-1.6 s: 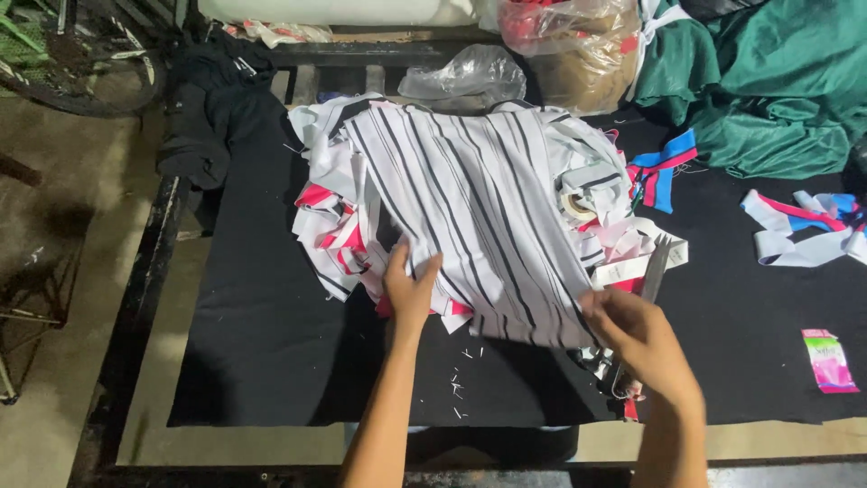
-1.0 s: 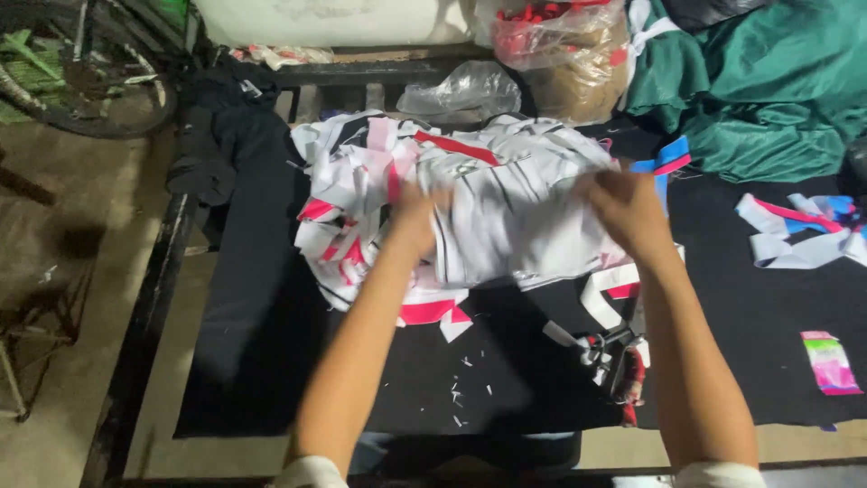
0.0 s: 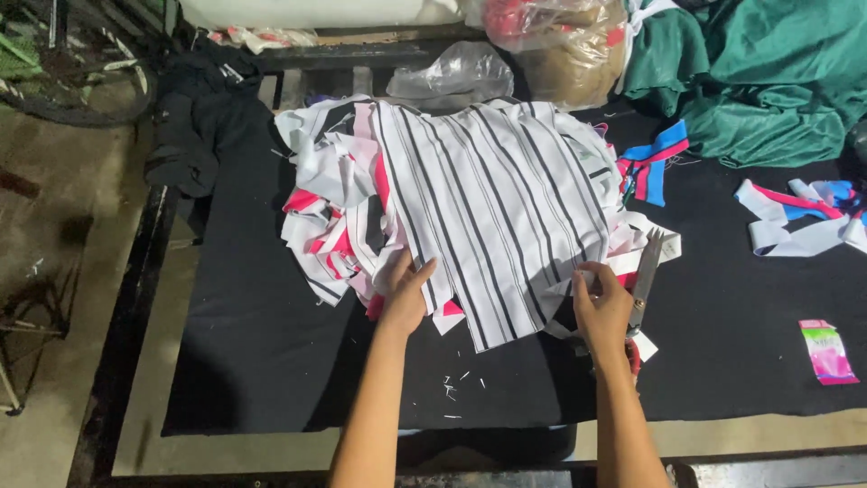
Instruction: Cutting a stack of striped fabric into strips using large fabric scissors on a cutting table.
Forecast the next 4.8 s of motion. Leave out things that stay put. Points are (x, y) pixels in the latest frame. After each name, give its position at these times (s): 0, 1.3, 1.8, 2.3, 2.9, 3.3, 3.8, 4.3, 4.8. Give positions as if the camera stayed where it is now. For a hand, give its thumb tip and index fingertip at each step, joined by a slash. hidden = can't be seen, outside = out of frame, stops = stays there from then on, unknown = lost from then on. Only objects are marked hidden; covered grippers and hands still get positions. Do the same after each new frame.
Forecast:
large fabric scissors: (638, 305) (615, 297) (624, 312) (638, 326) (487, 325) (471, 294) (466, 305) (480, 317) (452, 292)
left hand: (432, 266)/(418, 250) (411, 248)/(399, 251) (410, 254)/(406, 249) (403, 249)/(395, 250) (419, 241)/(397, 243) (415, 238)/(420, 249) (403, 234)/(400, 221) (401, 232)/(395, 215) (419, 237)/(401, 224)
right hand: (577, 276)/(581, 268) (595, 346)/(615, 375) (619, 349)/(617, 367) (629, 389)/(622, 368) (566, 334)/(522, 344) (507, 322)/(481, 346) (494, 353)/(491, 348) (506, 357)/(503, 361) (475, 321)/(473, 326)

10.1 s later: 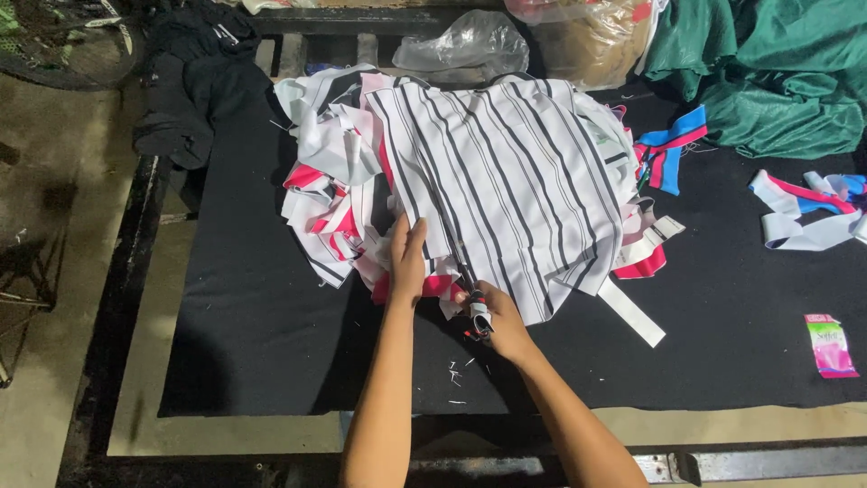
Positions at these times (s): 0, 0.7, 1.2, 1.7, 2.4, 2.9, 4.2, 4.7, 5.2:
white fabric with black stripes: (503, 194) (502, 194) (501, 191) (498, 197) (498, 203) (505, 203) (517, 197) (549, 137) (511, 205)
large fabric scissors: (458, 253) (458, 254) (474, 280) (641, 293) (671, 283) (679, 289) stops
left hand: (421, 221)/(411, 204) (424, 221)/(413, 204) (409, 222)/(398, 209) (407, 218)/(400, 212) (415, 223)/(400, 200) (479, 242)/(455, 222) (438, 152)/(434, 158) (470, 117)/(466, 112) (429, 236)/(419, 226)
right hand: (461, 300)/(465, 310) (464, 301)/(470, 314) (500, 336)/(501, 340) (624, 337)/(627, 340) (639, 295)/(663, 303) (603, 253)/(615, 248) (635, 158)/(623, 144) (676, 197)/(697, 172) (587, 263)/(590, 258)

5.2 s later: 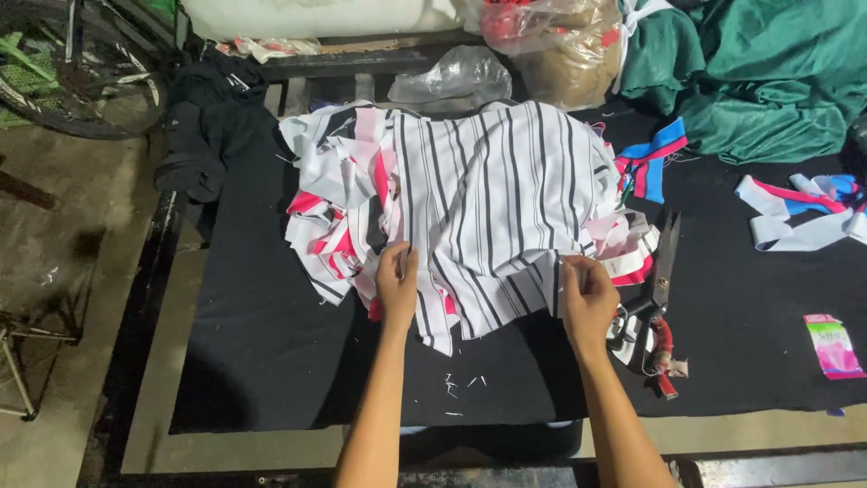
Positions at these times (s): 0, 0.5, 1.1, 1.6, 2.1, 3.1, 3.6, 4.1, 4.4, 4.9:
large fabric scissors: (661, 287) (661, 287) (661, 287) (661, 287) (661, 287) (659, 283) (676, 266) (531, 267) (496, 246) (466, 243)
left hand: (415, 250)/(406, 241) (416, 251)/(397, 236) (425, 263)/(425, 253) (419, 261)/(401, 240) (412, 262)/(401, 244) (414, 252)/(414, 270) (411, 255)/(394, 241) (456, 274)/(460, 272) (466, 287)/(464, 300) (464, 297)/(456, 300)
right hand: (566, 267)/(569, 263) (559, 274)/(577, 261) (554, 294)/(564, 296) (527, 305)/(534, 283) (540, 291)/(535, 286) (639, 294)/(666, 302) (663, 278)/(660, 287) (524, 282)/(519, 268) (491, 253)/(491, 238) (482, 291)/(472, 251)

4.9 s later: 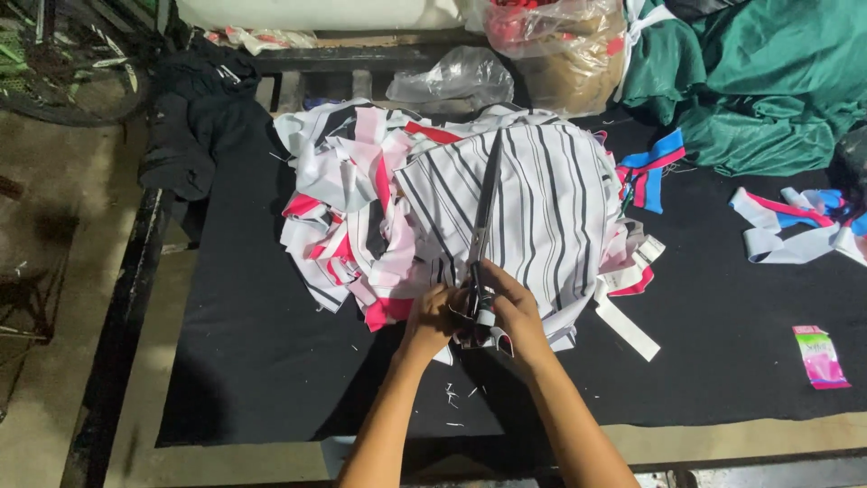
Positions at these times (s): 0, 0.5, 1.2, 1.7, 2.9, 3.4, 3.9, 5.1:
large fabric scissors: (477, 251) (483, 258) (509, 267) (497, 283) (469, 315) (467, 322) (453, 322) (450, 314)
left hand: (469, 303)/(461, 306) (471, 304)/(463, 310) (440, 274)/(432, 266) (443, 240)/(432, 275) (401, 206)/(405, 223) (395, 210)/(400, 203) (398, 245)/(392, 230) (398, 253)/(405, 253)
right hand: (492, 300)/(481, 258) (483, 330)/(475, 278) (509, 300)/(490, 277) (555, 312)/(521, 332) (486, 367)/(487, 371) (487, 378)/(496, 387) (457, 369)/(459, 367) (455, 358)/(448, 346)

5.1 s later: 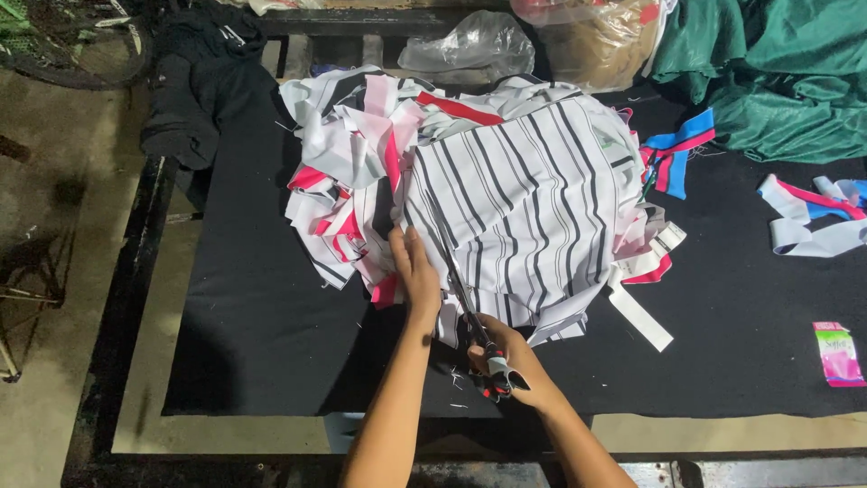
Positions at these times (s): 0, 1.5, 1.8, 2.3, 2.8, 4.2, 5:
large fabric scissors: (462, 298) (461, 299) (460, 299) (461, 299) (462, 298) (673, 287) (683, 287)
left hand: (409, 233)/(416, 233) (406, 233)/(410, 225) (405, 233)/(399, 226) (404, 233)/(401, 225) (404, 233)/(408, 226) (416, 228)/(409, 238) (476, 271)/(411, 224)
right hand: (466, 344)/(458, 330) (460, 342)/(452, 321) (459, 343)/(455, 320) (459, 344)/(457, 332) (459, 345)/(464, 341) (650, 314)/(663, 319) (555, 328)/(557, 294)

